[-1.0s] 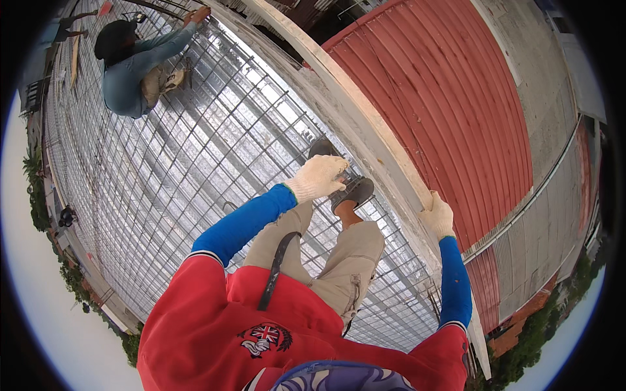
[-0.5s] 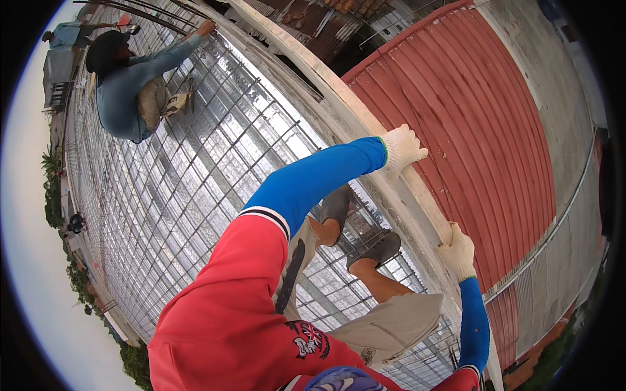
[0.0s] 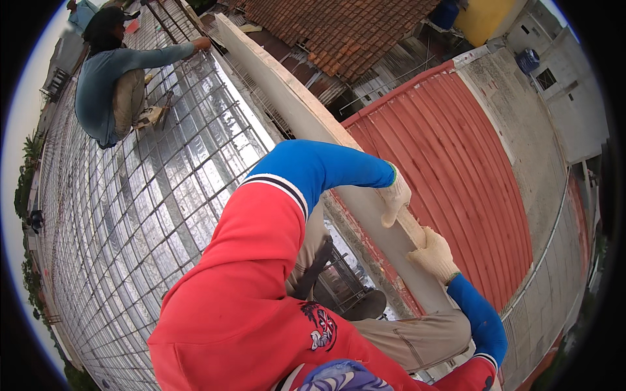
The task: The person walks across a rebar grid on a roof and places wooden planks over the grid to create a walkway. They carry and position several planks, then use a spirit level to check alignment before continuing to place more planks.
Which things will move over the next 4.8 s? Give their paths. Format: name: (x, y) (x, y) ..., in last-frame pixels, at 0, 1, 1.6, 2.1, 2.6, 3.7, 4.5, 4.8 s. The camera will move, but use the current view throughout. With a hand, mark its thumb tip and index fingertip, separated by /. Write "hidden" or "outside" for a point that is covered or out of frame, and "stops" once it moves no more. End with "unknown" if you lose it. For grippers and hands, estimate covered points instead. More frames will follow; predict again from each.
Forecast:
long wooden plank: (377, 210) (378, 229) (369, 215) (365, 213) (361, 210) (379, 236) (374, 235) (372, 232)
left hand: (379, 224)/(390, 212) (358, 214)/(366, 207) (333, 189)/(344, 182) (324, 182)/(335, 176) (323, 182)/(333, 177) (322, 183)/(332, 175) (326, 194)/(336, 186) (325, 195)/(333, 188)
right hand: (412, 255)/(420, 230) (419, 282)/(422, 272) (398, 263)/(400, 260) (387, 269)/(399, 255) (387, 267)/(399, 254) (381, 267)/(387, 258) (387, 280)/(396, 271) (386, 279)/(396, 272)

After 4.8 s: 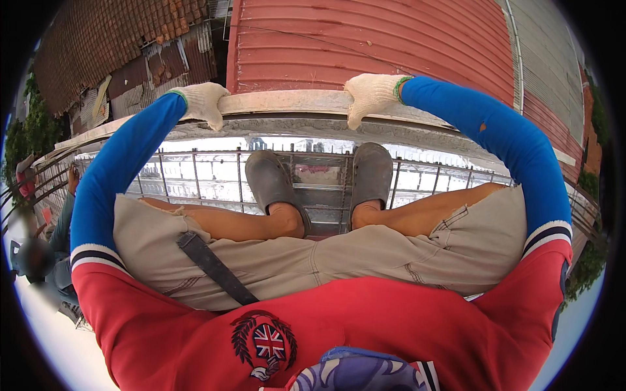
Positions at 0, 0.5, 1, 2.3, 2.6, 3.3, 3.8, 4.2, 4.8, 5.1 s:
long wooden plank: (289, 102) (288, 99) (303, 100) (274, 103) (266, 103) (268, 99) (267, 98) (254, 105) (250, 102) (249, 99)
left hand: (212, 127)/(219, 112) (219, 125)/(225, 109) (251, 109)/(235, 102) (251, 111)/(231, 108) (234, 111)/(215, 108) (230, 107)/(214, 106) (225, 109)/(207, 107) (208, 111)/(192, 113) (199, 108)/(183, 113) (193, 100)/(178, 107)
right hand: (353, 127)/(362, 108) (344, 114)/(365, 107) (355, 107)/(372, 106) (345, 111)/(362, 102) (333, 113)/(353, 103) (357, 111)/(359, 103) (356, 106)/(377, 101) (360, 124)/(362, 96) stops

